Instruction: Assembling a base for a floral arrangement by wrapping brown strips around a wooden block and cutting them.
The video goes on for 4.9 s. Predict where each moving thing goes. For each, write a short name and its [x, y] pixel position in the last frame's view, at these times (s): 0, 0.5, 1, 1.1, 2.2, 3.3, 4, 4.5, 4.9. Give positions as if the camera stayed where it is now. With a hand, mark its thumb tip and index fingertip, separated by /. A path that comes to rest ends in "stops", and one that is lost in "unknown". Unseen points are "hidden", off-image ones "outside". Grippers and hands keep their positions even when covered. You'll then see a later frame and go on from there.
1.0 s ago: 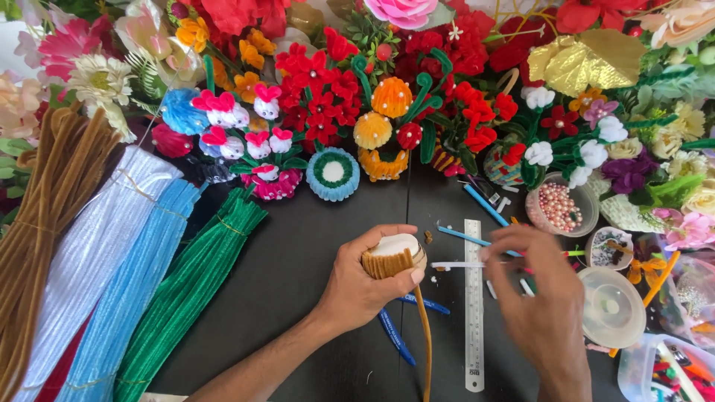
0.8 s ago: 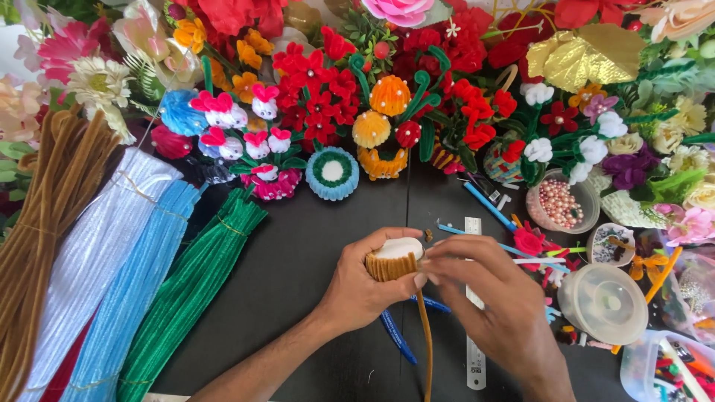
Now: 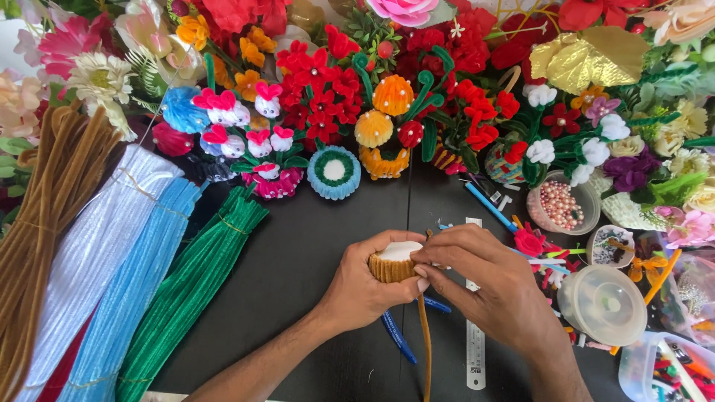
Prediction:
white block wrapped in brown pipe cleaners: [397, 261] [396, 263] [384, 245] [378, 241] [400, 252] [387, 243] [390, 244] stops
long brown pipe cleaner strip: [427, 341] [429, 342] [420, 328] [427, 328] [464, 340] [481, 273] [489, 274] [494, 279] [493, 279]
blue-handled wire cutters: [398, 318] [398, 318] [398, 318] [398, 318] [398, 318] [398, 318] [430, 305] stops
left hand: [426, 280]/[425, 249] [426, 285]/[425, 255] [408, 256]/[407, 228] [397, 242]/[397, 219] [410, 255]/[414, 227] [402, 248]/[398, 219] [404, 249]/[398, 222] stops
right hand: [419, 273]/[417, 258] [423, 269]/[413, 263] [429, 245]/[431, 234] [407, 276]/[408, 271] [422, 269]/[415, 267] [389, 343]/[420, 291] [435, 327]/[418, 306] [436, 316]/[417, 310] [436, 314]/[418, 309]

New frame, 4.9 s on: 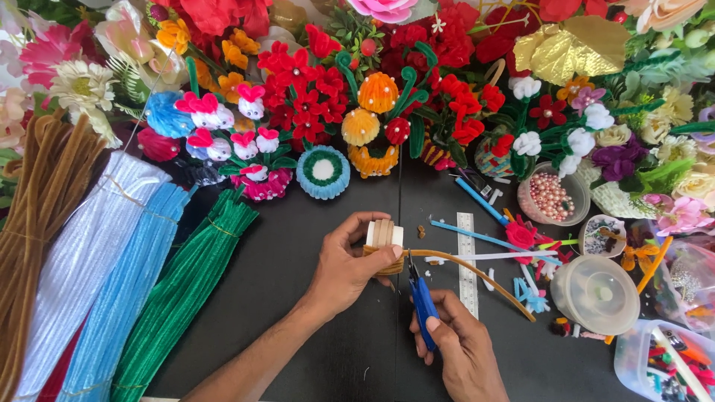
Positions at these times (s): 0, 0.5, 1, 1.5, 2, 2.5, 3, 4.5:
white block wrapped in brown pipe cleaners: [383, 246] [387, 246] [367, 229] [377, 238] [383, 241] [387, 241] [392, 243] [379, 238]
long brown pipe cleaner strip: [477, 271] [481, 273] [466, 294] [466, 294] [466, 294] [466, 294] [466, 294] hidden
blue-handled wire cutters: [421, 299] [423, 300] [404, 302] [384, 306] [387, 312] stops
left hand: [399, 250]/[391, 222] [402, 252]/[395, 225] [381, 231]/[373, 207] [391, 240]/[381, 214] [397, 246]/[386, 218] [402, 251]/[390, 218] [408, 254]/[399, 216] [400, 253]/[393, 219]
right hand: [430, 309]/[412, 305] [424, 303]/[407, 317] [398, 326]/[421, 294] [370, 325]/[408, 285] [406, 268]/[410, 254] [410, 263]/[405, 251] [417, 256]/[407, 250] [402, 274]/[409, 261]

